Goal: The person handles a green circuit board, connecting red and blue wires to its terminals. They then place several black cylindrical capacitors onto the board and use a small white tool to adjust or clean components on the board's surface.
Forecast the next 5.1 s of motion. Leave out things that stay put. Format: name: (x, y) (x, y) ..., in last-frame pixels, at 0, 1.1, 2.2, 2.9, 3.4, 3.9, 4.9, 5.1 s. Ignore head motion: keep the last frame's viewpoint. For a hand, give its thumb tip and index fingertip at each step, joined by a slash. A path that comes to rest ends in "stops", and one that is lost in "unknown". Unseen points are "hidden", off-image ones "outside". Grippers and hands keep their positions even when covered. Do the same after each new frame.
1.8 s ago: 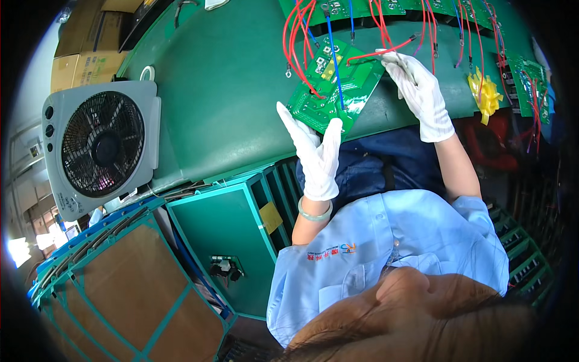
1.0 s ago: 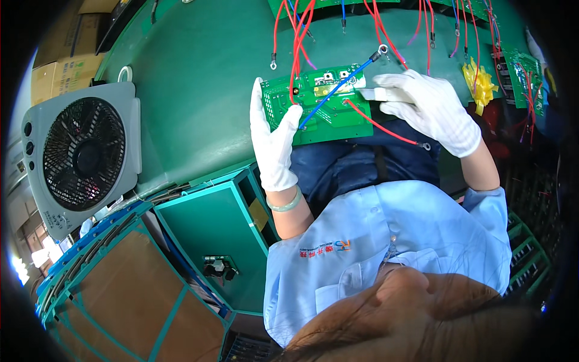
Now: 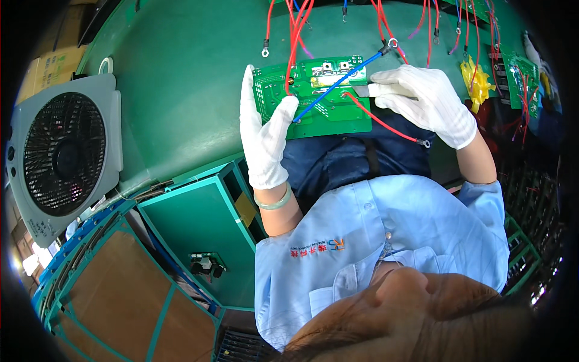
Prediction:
green circuit board with black capacitors and red and blue wires: (312, 98) (314, 101) (315, 99) (314, 95) (310, 100) (314, 101) (332, 90) (333, 90)
small white-handled blade knife: (377, 90) (378, 93) (346, 72) (433, 99) (466, 116) (392, 91) (408, 65) (408, 65)
small strip of yellow tape: (327, 81) (328, 83) (327, 81) (476, 84) hidden hidden hidden hidden
left hand: (294, 99)/(250, 71) (296, 102)/(257, 70) (300, 98)/(260, 67) (266, 85)/(257, 63) (260, 88)/(251, 66) (252, 89)/(251, 66) (266, 88)/(269, 60) (267, 88)/(269, 60)
right hand: (382, 101)/(382, 80) (384, 107)/(384, 89) (367, 85)/(339, 70) (474, 105)/(476, 88) (452, 116)/(458, 90) (369, 100)/(370, 88) (389, 71)/(385, 63) (389, 73)/(386, 61)

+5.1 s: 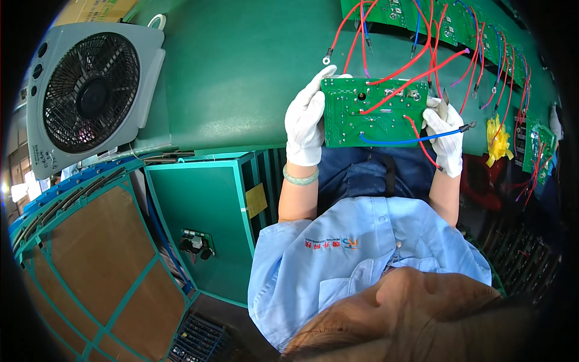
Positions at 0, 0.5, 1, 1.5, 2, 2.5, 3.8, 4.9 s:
green circuit board with black capacitors and red and blue wires: (375, 112) (375, 114) (374, 114) (374, 116) (374, 110) (372, 108) (359, 99) (373, 128)
small white-handled blade knife: (443, 109) (442, 105) (386, 102) (388, 101) (405, 100) (435, 106) (454, 122) (469, 146)
left hand: (322, 93)/(328, 68) (333, 104)/(330, 69) (337, 108)/(328, 70) (339, 108)/(329, 69) (311, 87)/(330, 66) (317, 82)/(325, 63) (325, 109)/(324, 87) (336, 130)/(343, 110)
right hand: (425, 111)/(425, 100) (439, 114)/(439, 85) (399, 115)/(391, 93) (399, 113)/(394, 90) (412, 109)/(411, 87) (420, 126)/(435, 90) (446, 122)/(429, 102) (457, 139)/(447, 125)

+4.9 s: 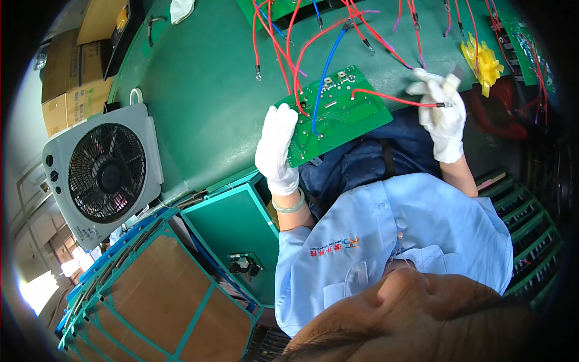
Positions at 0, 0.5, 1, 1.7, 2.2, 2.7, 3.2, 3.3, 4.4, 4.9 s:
green circuit board with black capacitors and red and blue wires: (332, 115) (330, 101) (325, 87) (328, 76) (333, 93) (326, 98) (326, 97) (325, 98) (324, 95) (318, 98)
small white-handled blade knife: (451, 85) (401, 61) (392, 43) (391, 35) (393, 50) (316, 68) hidden hidden (320, 45) (350, 48)
left hand: (297, 133)/(294, 112) (269, 113)/(269, 103) (282, 95)/(277, 93) (287, 94)/(264, 70) (290, 100)/(278, 73) (282, 97)/(271, 74) (283, 98)/(271, 74) (284, 98)/(271, 75) (282, 100)/(271, 73) (277, 97)/(272, 77)
right hand: (432, 83)/(417, 73) (376, 72)/(364, 62) (374, 47)/(360, 39) (379, 42)/(364, 31) (391, 46)/(378, 20) (331, 64)/(305, 61) (330, 61)/(304, 60) (331, 60)/(308, 60) (339, 42)/(304, 36) (361, 53)/(342, 33)

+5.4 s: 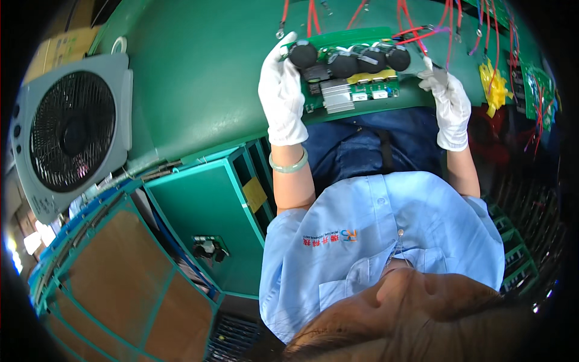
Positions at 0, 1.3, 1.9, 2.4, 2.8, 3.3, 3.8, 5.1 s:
green circuit board with black capacitors and red and blue wires: (348, 71) (333, 72) (328, 70) (329, 69) (330, 68) (327, 68) (331, 68) (341, 69)
small white-handled blade knife: (440, 83) (368, 84) (366, 82) (364, 81) (392, 79) (404, 78) (400, 80) (373, 111)
left hand: (293, 60)/(286, 40) (289, 60)/(275, 42) (289, 63)/(275, 44) (291, 62)/(275, 42) (281, 60)/(272, 42) (272, 59)/(272, 42) (279, 58)/(276, 41) (287, 59)/(279, 39)
right hand: (431, 85)/(425, 68) (394, 95)/(376, 79) (386, 94)/(376, 79) (385, 95)/(375, 75) (414, 91)/(405, 76) (421, 90)/(419, 71) (422, 95)/(419, 75) (390, 123)/(387, 104)

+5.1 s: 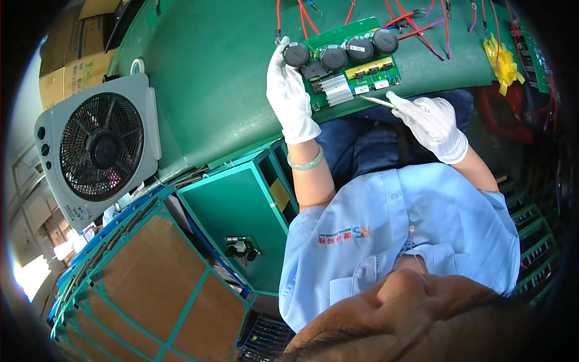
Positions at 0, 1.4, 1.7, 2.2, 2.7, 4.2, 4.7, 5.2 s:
small white-handled blade knife: (380, 102) (400, 104) (405, 116) (424, 108) (411, 77) (411, 73) stops
left hand: (291, 63)/(281, 45) (287, 66)/(280, 47) (285, 66)/(273, 47) (336, 89)/(273, 51) (348, 89)/(270, 52) (357, 99)/(267, 59) stops
right hand: (399, 113)/(392, 94) (419, 114)/(414, 97) (416, 128)/(412, 110) (441, 102)/(427, 92) (423, 81)/(416, 65) (422, 76)/(414, 63) stops

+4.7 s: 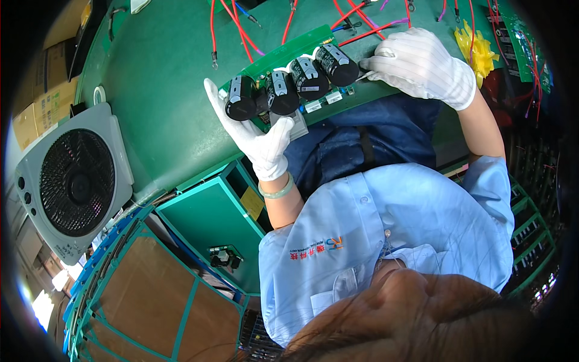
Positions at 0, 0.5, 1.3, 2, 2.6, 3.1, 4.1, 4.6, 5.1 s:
small white-handled blade knife: (367, 74) (366, 74) (369, 79) (366, 75) (384, 74) (364, 82) (371, 87) (360, 87) (361, 84)
left hand: (302, 118)/(210, 84) (300, 117)/(209, 86) (301, 116)/(205, 86) (280, 100)/(211, 76) (291, 95)/(216, 76) (302, 97)/(216, 77) (310, 108)/(220, 79) (311, 112)/(217, 81) (311, 113)/(218, 81)
right hand: (380, 75)/(373, 65) (380, 77)/(373, 67) (383, 77)/(376, 66) (382, 78)/(371, 65) (394, 83)/(393, 72) (354, 84)/(359, 71) (379, 96)/(371, 73) (383, 92)/(363, 75) (385, 90)/(364, 74)

